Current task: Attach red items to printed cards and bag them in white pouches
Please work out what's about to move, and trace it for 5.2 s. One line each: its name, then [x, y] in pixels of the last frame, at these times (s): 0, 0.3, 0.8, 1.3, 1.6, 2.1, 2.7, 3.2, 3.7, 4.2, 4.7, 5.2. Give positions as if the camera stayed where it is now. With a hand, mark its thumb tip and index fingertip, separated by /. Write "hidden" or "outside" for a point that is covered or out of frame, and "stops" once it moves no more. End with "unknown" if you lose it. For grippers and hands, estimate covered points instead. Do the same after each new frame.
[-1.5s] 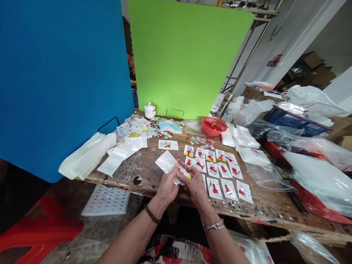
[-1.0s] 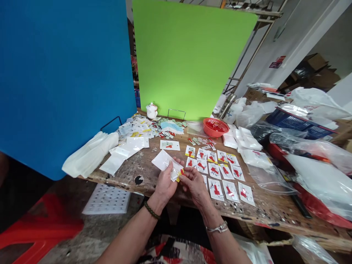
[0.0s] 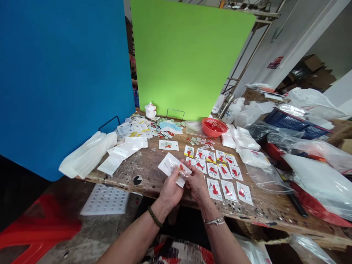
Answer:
white pouch: [172, 168] [176, 173] [175, 173] [171, 170] [168, 159] [166, 146] [169, 144] stops
printed card with red item: [178, 171] [180, 176] [177, 174] [173, 169] [169, 158] [166, 146] [169, 144] stops
white pouch: hidden hidden hidden hidden hidden [138, 143] [143, 138] [166, 161] [180, 161] [179, 159] [170, 167] [162, 161]
left hand: [178, 164]/[182, 160] [178, 167]/[179, 164] [179, 170]/[178, 167] [173, 164]/[171, 161] [163, 156]/[162, 154] [134, 144]/[138, 138] [140, 135]/[143, 134] [159, 154]/[162, 150] [171, 167]/[172, 169] [168, 168]/[170, 171] [167, 160]/[162, 153] [170, 162]/[167, 156]
right hand: [178, 172]/[184, 171] [181, 172]/[192, 177] [175, 175]/[184, 175] [178, 166]/[179, 166] [171, 155]/[173, 156] [170, 146]/[169, 140] [163, 153]/[164, 145] [172, 162]/[175, 167] [170, 169]/[173, 174] [177, 169]/[174, 171] [177, 162]/[177, 162] [171, 163]/[175, 163]

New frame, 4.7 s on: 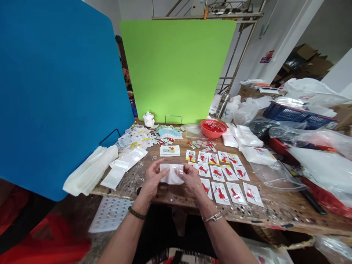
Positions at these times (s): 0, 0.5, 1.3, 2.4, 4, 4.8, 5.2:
white pouch: [172, 174] [163, 170] [176, 165] [183, 158] [176, 159] [167, 162] [167, 163]
printed card with red item: [190, 156] [190, 156] [190, 156] hidden [191, 149] [185, 169] [182, 170]
left hand: [168, 167]/[163, 161] [170, 170]/[168, 163] [179, 157]/[179, 158] [186, 151]/[187, 152] [175, 149]/[176, 150] [168, 153]/[171, 154] [169, 154]/[172, 155]
right hand: [179, 168]/[178, 169] [172, 170]/[177, 169] [198, 154]/[196, 150] unknown

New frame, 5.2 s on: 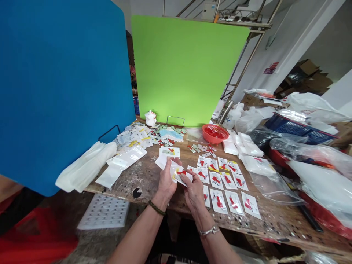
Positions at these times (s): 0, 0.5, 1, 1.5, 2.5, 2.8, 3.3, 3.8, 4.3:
white pouch: [168, 166] [166, 166] [166, 167] [170, 169] [168, 162] [168, 154] stops
printed card with red item: [183, 175] [178, 173] [174, 171] [174, 169] [166, 162] [168, 154] stops
white pouch: hidden hidden hidden hidden hidden hidden [132, 156] [129, 154] [158, 172]
left hand: [170, 157]/[173, 158] [168, 158]/[172, 159] [167, 159]/[172, 159] [169, 160]/[174, 161] [166, 158]/[164, 158] [139, 156]/[140, 150] [128, 155]/[129, 149] [124, 145]/[126, 147] [156, 164]/[157, 165]
right hand: [182, 174]/[188, 170] [177, 174]/[182, 170] [176, 175]/[181, 173] [177, 173]/[180, 175] [172, 162]/[174, 162] [174, 152]/[174, 149] [162, 171]/[159, 167] [163, 179]/[161, 175] [170, 169]/[171, 168]

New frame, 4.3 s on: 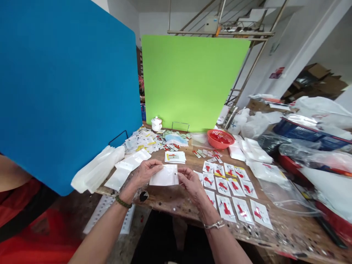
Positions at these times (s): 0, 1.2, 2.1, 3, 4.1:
white pouch: [164, 175] [178, 177] [182, 175] [183, 180] [167, 177]
left hand: [163, 167]/[163, 169] [177, 181]/[176, 184] [170, 180]/[172, 183] [167, 171]/[164, 171] [173, 172]/[175, 173]
right hand: [176, 173]/[177, 171] [174, 183]/[176, 187] [179, 182]/[175, 184] [187, 176]/[190, 179] [196, 173]/[193, 172]

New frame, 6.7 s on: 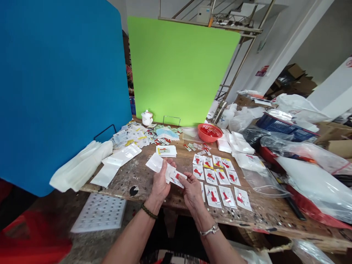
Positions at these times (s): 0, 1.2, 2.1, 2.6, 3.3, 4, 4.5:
white pouch: [161, 166] [166, 168] [167, 171] [176, 172] [169, 167] [165, 150] [167, 153]
printed card with red item: [177, 177] [176, 173] [172, 174] [177, 172] [169, 168] [166, 150] [168, 153]
left hand: [167, 160]/[167, 159] [174, 163]/[175, 162] [172, 165]/[177, 164] [172, 164]/[174, 163] [168, 162]/[166, 162] [157, 150]/[157, 145] [158, 151]/[158, 148]
right hand: [178, 176]/[184, 174] [176, 173]/[182, 174] [176, 173]/[180, 177] [180, 172]/[186, 176] [182, 160]/[181, 166] [173, 147]/[173, 149] [184, 139]/[183, 138]

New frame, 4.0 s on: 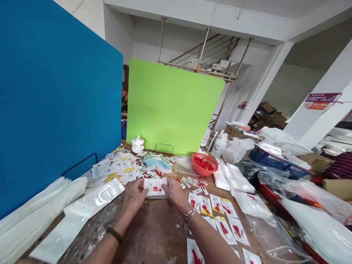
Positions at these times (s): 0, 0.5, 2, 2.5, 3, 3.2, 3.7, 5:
clear plastic bag: [184, 164] [183, 163] [221, 157] [203, 150] hidden hidden hidden hidden
white pouch: hidden hidden hidden hidden hidden [106, 196] [105, 197] [139, 216]
left hand: [146, 188]/[146, 181] [146, 189]/[146, 185] [148, 190]/[147, 187] [148, 191]/[147, 187] [125, 192]/[130, 189] [104, 200]/[103, 191] [97, 194]/[100, 192] [93, 234]/[106, 213]
right hand: [165, 185]/[165, 186] [178, 173]/[177, 171] [227, 149]/[227, 148] [205, 151]/[203, 149] [177, 193]/[174, 195] [161, 232]/[157, 237] outside [150, 214]/[151, 214]

